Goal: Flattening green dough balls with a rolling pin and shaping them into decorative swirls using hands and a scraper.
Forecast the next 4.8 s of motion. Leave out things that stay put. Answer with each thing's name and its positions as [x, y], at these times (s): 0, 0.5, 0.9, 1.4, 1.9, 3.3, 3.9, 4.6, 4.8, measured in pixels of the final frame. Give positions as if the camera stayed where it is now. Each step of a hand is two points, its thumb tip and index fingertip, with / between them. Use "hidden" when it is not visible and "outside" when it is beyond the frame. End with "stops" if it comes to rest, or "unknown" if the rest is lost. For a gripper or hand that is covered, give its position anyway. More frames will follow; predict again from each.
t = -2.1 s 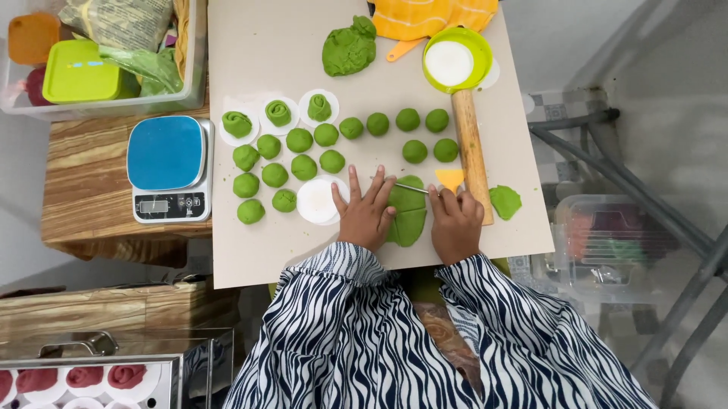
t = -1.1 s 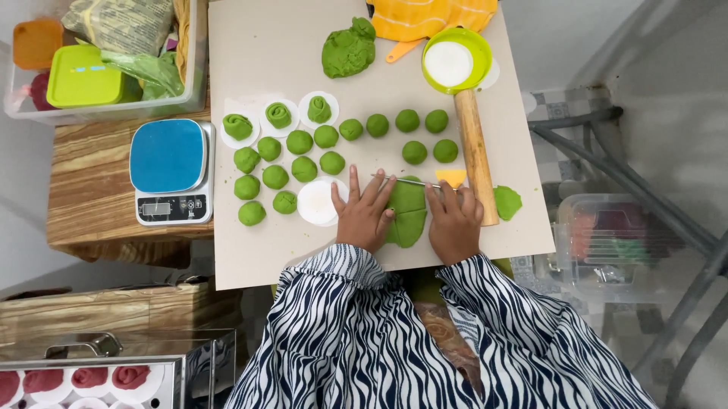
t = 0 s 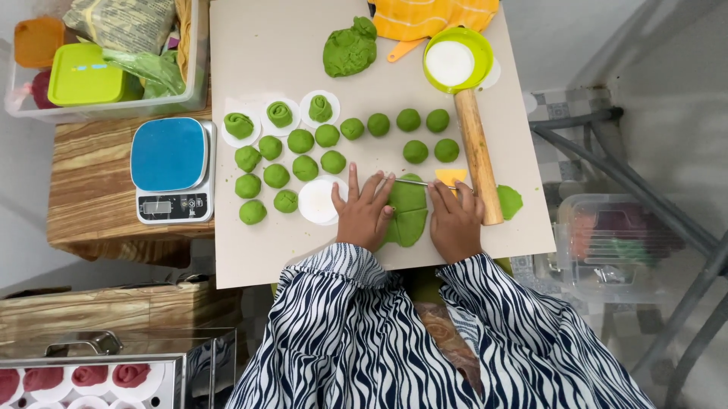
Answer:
thin metal rod: [413, 183] [412, 187] [410, 192] [407, 196] [406, 199] [404, 206] stops
left hand: [390, 205]/[393, 176] [390, 207]/[392, 182] [390, 207]/[393, 183] [386, 205]/[389, 191] [386, 204]/[384, 193] stops
right hand: [439, 206]/[428, 185] [434, 208]/[424, 190] [432, 210]/[421, 194] [430, 216]/[418, 204] [431, 216]/[417, 204] [432, 222]/[417, 215] [424, 218]/[418, 211] stops

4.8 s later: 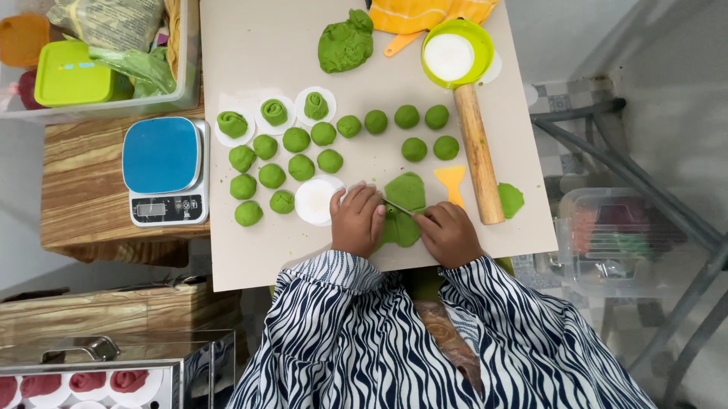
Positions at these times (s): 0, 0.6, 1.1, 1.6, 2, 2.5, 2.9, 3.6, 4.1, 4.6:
thin metal rod: [402, 209] [405, 201] [409, 195] [411, 189] [418, 185] [416, 180] [416, 176] [419, 174] [419, 188] [417, 219]
left hand: [383, 206]/[382, 196] [390, 209]/[387, 190] [394, 212]/[389, 183] [395, 209]/[393, 182] [401, 200]/[398, 175] [400, 209]/[399, 173] [401, 205]/[401, 171] [401, 200]/[402, 168] [388, 200]/[395, 175] [391, 234]/[396, 228]
right hand: [421, 222]/[415, 215] [430, 213]/[422, 203] [436, 209]/[427, 199] [439, 204]/[433, 195] [439, 207]/[429, 190] [430, 203]/[433, 178] [430, 202]/[430, 177] [431, 200]/[432, 175] [447, 202]/[440, 194] [447, 203]/[436, 205]

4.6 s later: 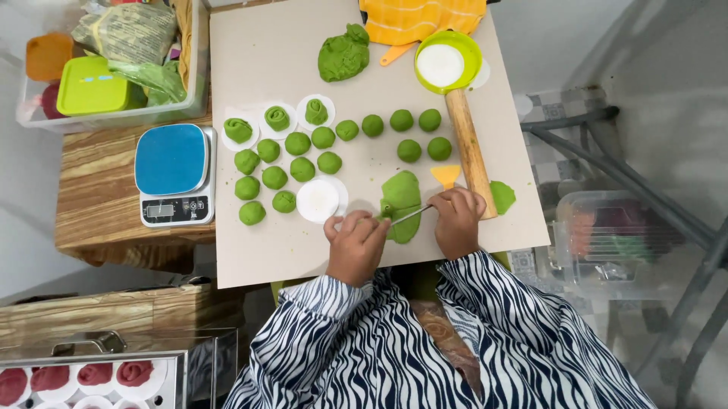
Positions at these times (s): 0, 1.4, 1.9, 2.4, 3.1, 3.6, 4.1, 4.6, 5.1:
thin metal rod: [411, 214] [408, 206] [411, 209] [415, 213] [417, 217] [415, 222] [413, 228] [408, 232] [385, 227]
left hand: [386, 227]/[391, 222] [379, 242]/[389, 236] [388, 244]/[396, 235] [383, 243]/[396, 233] [383, 241]/[396, 234] [386, 244]/[397, 238] [384, 247]/[396, 243] [386, 249]/[394, 248] [360, 233]/[368, 226]
right hand: [440, 199]/[430, 202] [422, 216]/[400, 210] [423, 217]/[407, 215] [423, 221]/[409, 219] [416, 216]/[409, 212] [415, 219]/[411, 213] [421, 221]/[415, 222] [429, 218]/[418, 225] [415, 219]/[406, 221]

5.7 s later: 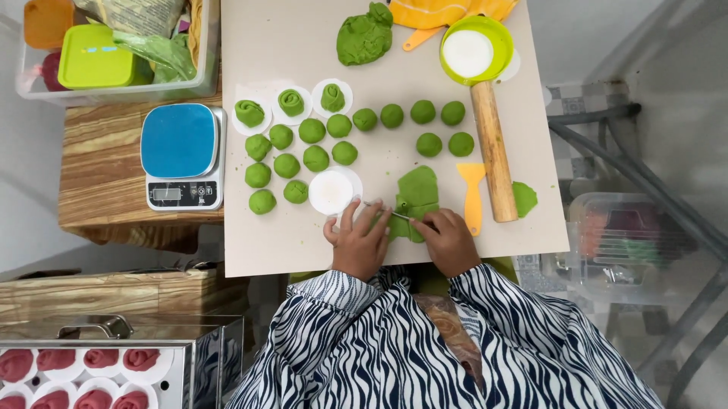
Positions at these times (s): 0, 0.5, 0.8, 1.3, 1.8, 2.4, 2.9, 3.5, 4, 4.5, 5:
thin metal rod: [399, 216] [400, 222] [398, 224] [398, 229] [398, 232] [398, 238] [397, 241] [400, 247] [477, 185] [486, 179] [488, 179]
left hand: [385, 226]/[390, 211] [388, 231]/[388, 216] [387, 235]/[387, 219] [386, 242]/[386, 223] [384, 249]/[385, 227] [384, 254]/[382, 231] [380, 256]/[381, 235] [383, 256]/[386, 238] [462, 251]/[470, 228] [466, 240]/[478, 218] [465, 246]/[471, 231]
right hand: [421, 223]/[413, 221] [420, 235]/[409, 230] [423, 232]/[409, 228] [426, 239]/[414, 236] [426, 241]/[412, 237] [422, 247]/[417, 243] [419, 252]/[413, 248] [417, 257]/[408, 248] [484, 213]/[483, 204] [486, 204]/[488, 198] [487, 194]/[486, 194]

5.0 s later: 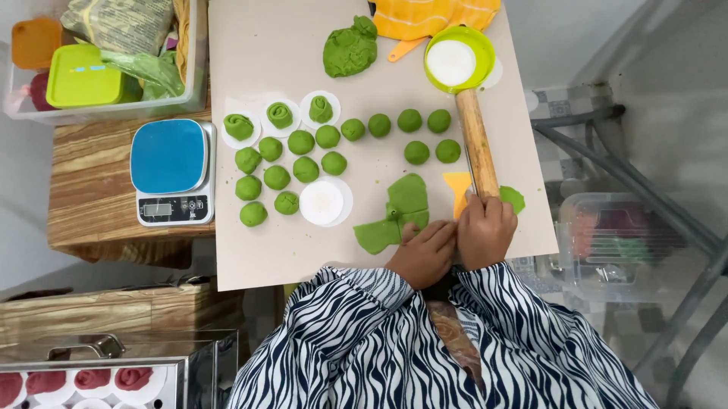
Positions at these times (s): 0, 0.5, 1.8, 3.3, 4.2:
thin metal rod: [473, 184] [477, 200] stops
left hand: [454, 250]/[459, 235] [358, 231]/[355, 216] [366, 233]/[357, 222] [368, 227]/[367, 230] [367, 230]/[362, 228]
right hand: [473, 198]/[472, 199] [421, 220]/[418, 211] [421, 227]/[416, 219] [410, 234]/[410, 223] [399, 238]/[395, 230]

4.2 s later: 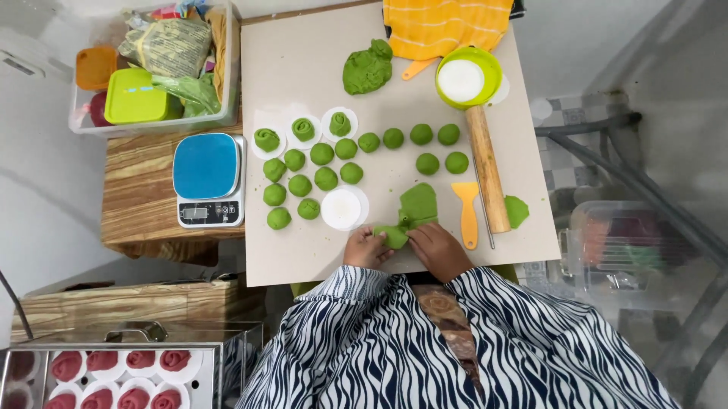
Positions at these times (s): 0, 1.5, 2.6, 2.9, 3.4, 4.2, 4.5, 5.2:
left hand: [382, 232]/[378, 230] [388, 218]/[382, 205] [396, 207]/[396, 199] [393, 211]/[397, 202] [400, 223]/[401, 197] [404, 223]/[400, 204] stops
right hand: [411, 240]/[407, 233] [414, 223]/[415, 219] [413, 212]/[411, 210] [408, 220]/[407, 207] [413, 222]/[414, 213] [411, 218]/[414, 204] [411, 218]/[412, 209] [410, 219]/[410, 202]

